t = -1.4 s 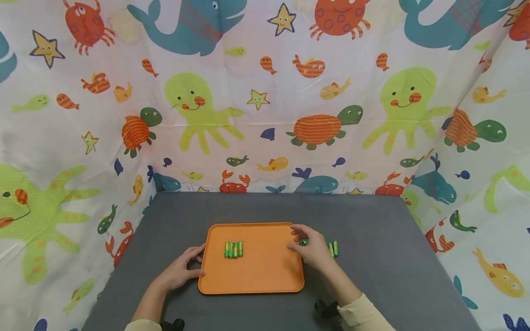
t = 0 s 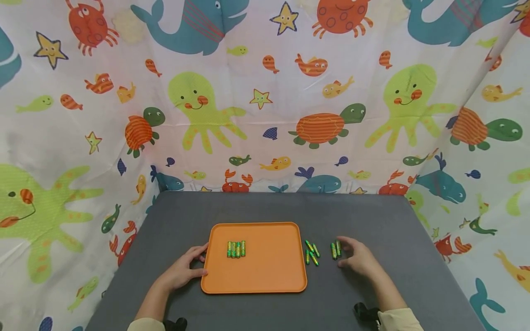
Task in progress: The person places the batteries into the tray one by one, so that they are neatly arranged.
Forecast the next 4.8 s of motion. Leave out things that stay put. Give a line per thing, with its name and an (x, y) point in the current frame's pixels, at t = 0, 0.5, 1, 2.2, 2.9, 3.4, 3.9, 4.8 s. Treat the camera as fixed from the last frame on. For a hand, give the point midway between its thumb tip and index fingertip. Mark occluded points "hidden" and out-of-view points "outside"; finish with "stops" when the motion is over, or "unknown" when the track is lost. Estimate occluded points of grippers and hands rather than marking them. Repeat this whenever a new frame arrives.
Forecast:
green and gold battery: (339, 248) (338, 251) (342, 244) (294, 235) (269, 233) (255, 240) (249, 246) (247, 249)
right hand: (339, 250) (341, 251) (342, 243) (295, 234) (270, 233) (256, 239) (250, 246) (254, 243)

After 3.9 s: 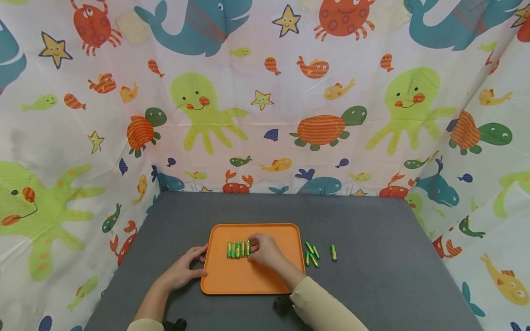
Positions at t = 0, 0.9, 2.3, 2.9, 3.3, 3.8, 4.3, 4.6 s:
green and gold battery: (333, 252) (333, 252) (333, 252) (333, 252) (335, 253) (335, 249) (324, 240) (312, 237)
right hand: (250, 247) (254, 244) (308, 242) (330, 247) (334, 252) (334, 248) (323, 239) (313, 237)

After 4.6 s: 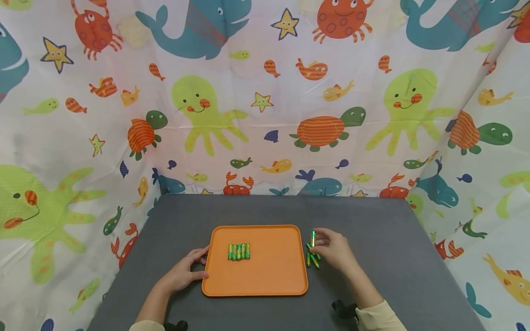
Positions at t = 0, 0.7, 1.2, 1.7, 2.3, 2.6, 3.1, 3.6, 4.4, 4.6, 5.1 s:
green and gold battery: (313, 238) (288, 238) (275, 239) (260, 244) (252, 249) stops
right hand: (314, 238) (289, 237) (276, 239) (260, 244) (253, 249) (252, 250) (263, 243) (286, 238) (322, 250) (319, 251) (318, 253)

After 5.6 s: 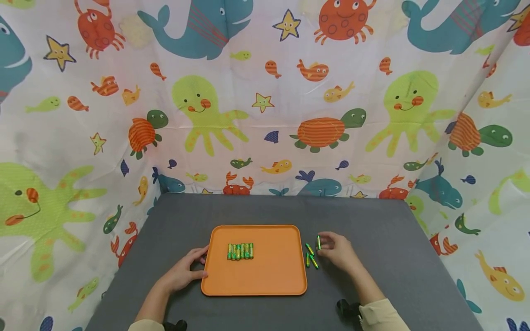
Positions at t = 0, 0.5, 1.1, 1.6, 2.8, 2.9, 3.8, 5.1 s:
green and gold battery: (319, 243) (298, 239) (271, 239) (257, 245) (256, 250) stops
right hand: (319, 242) (298, 239) (273, 239) (258, 244) (268, 242) (271, 240) (309, 234) (315, 249)

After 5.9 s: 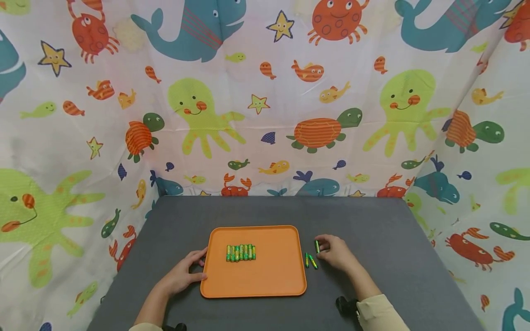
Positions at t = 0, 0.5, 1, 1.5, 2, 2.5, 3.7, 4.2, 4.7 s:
green and gold battery: (317, 246) (310, 241) (295, 240) (279, 239) (265, 246) (259, 250) stops
right hand: (318, 246) (310, 240) (295, 239) (279, 238) (265, 246) (259, 249) (281, 241) (301, 247) (314, 259)

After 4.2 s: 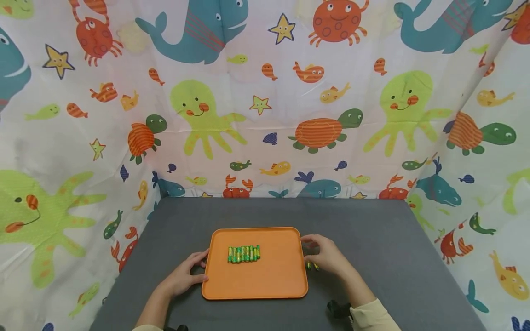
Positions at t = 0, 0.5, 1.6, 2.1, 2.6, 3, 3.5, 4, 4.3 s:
green and gold battery: (316, 266) (316, 266) (315, 256) (303, 248) (287, 241) (274, 240) (263, 246) stops
right hand: (303, 247) (316, 259) (315, 256) (304, 248) (288, 241) (275, 241) (265, 247) (263, 247) (266, 245)

